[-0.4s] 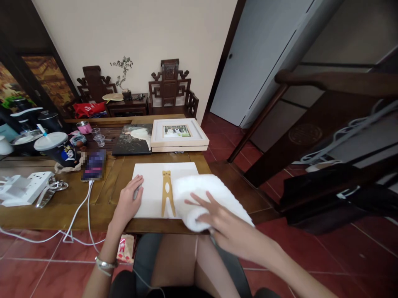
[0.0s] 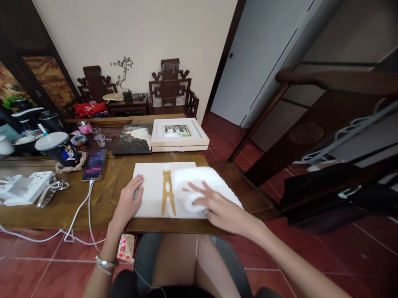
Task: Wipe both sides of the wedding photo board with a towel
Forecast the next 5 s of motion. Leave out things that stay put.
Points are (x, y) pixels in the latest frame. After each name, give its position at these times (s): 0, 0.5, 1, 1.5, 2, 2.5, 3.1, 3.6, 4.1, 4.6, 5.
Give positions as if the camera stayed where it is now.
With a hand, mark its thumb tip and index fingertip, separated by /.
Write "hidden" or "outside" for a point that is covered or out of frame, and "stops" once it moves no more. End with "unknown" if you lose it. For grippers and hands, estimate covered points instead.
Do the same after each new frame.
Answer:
folded white towel: (204, 190) (198, 178) (209, 204) (196, 174) (210, 209) (192, 163) (214, 217) (193, 168) (209, 208) (183, 189) (179, 199)
right hand: (214, 212)/(191, 211) (202, 198)/(183, 195) (222, 234)/(196, 233) (198, 193)/(179, 187) (225, 241)/(197, 238) (194, 173)/(178, 174) (235, 249)/(202, 248) (192, 184)/(175, 177) (227, 238)/(196, 236) (179, 212)/(161, 209) (183, 226)/(163, 225)

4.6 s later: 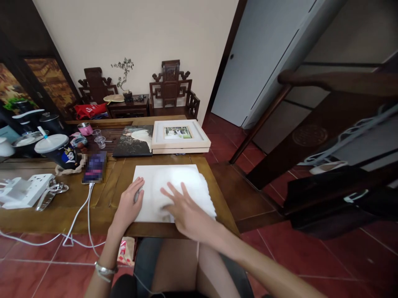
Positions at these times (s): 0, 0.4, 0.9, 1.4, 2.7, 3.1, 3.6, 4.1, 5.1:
folded white towel: (184, 193) (180, 203) (176, 192) (174, 184) (163, 164) (206, 195) (195, 168) (217, 225) (212, 211)
right hand: (180, 217)/(162, 213) (184, 231)/(163, 230) (168, 214)/(157, 210) (165, 202)/(154, 195) (160, 171)/(148, 171) (213, 218)/(190, 215) (197, 181)/(179, 179) (228, 260)/(207, 264) (223, 243)/(196, 242)

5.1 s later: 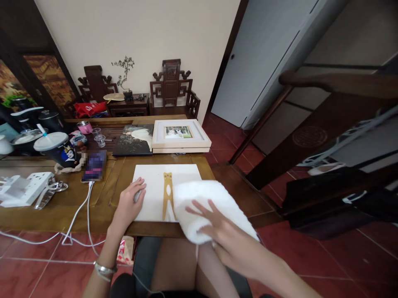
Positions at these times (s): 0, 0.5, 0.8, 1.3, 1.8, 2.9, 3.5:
folded white towel: (211, 211) (185, 173) (185, 193) (178, 184) (176, 194) (174, 214) (154, 179)
left hand: (145, 190)/(148, 187) (145, 190)/(146, 179) (145, 190)/(146, 179) (145, 191)/(146, 179) (145, 190)/(146, 180) (141, 189)/(147, 179) (121, 182)/(125, 168)
right hand: (222, 243)/(196, 241) (182, 188)/(167, 181) (183, 219)/(164, 212) (175, 205)/(158, 198) (165, 223)/(157, 215) (161, 253)/(154, 240) (145, 200)/(138, 195)

